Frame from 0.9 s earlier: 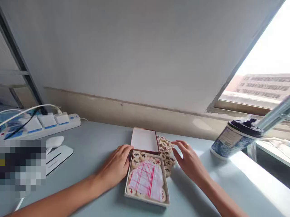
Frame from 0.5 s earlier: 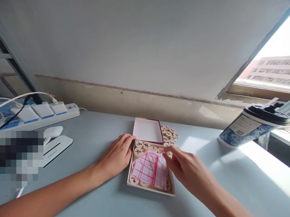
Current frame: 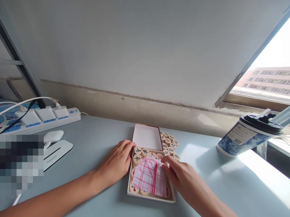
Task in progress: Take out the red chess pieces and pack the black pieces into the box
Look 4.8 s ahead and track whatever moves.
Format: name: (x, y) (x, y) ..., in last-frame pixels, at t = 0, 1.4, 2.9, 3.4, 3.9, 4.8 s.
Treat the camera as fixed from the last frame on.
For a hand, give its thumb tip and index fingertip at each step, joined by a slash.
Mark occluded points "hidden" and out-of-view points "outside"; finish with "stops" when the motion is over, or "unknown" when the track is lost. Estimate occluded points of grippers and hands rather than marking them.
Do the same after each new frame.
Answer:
folded white chess board sheet with red lines: (150, 176) (143, 174) (150, 175) stops
round chess piece with black character: (145, 153) (145, 153) (145, 153) (145, 153) (145, 153) (194, 141)
right hand: (165, 163)/(162, 167) (135, 194)/(135, 167) unknown

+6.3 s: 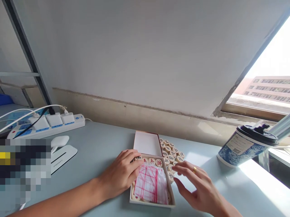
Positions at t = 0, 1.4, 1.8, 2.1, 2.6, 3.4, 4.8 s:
folded white chess board sheet with red lines: (151, 184) (151, 184) (153, 186) (155, 187) (154, 184) (153, 183) (154, 177)
round chess piece with black character: (138, 158) (152, 192) (183, 149) (187, 155) (184, 155) stops
left hand: (136, 166)/(145, 164) (150, 206)/(147, 208) (146, 200)/(147, 191) (146, 216)/(152, 190) (146, 207)/(152, 183) (147, 194)/(153, 176) (144, 176)/(148, 163)
right hand: (179, 176)/(172, 170) (158, 200)/(151, 201) (185, 154)/(183, 153) (184, 154)/(187, 156) (186, 153)/(182, 150) (165, 178)/(160, 174) (162, 179)/(156, 171)

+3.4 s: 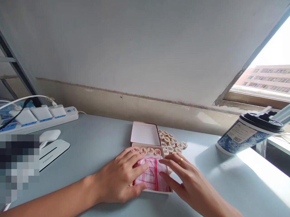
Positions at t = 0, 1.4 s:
left hand: (145, 185)/(151, 167) (143, 167)/(147, 155)

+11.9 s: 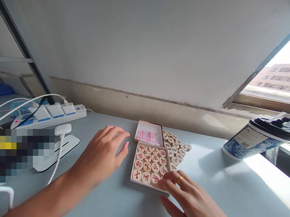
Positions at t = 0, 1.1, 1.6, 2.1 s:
left hand: (126, 140)/(129, 138) (138, 163)/(142, 167) (139, 163)/(144, 166) (139, 165)/(144, 169)

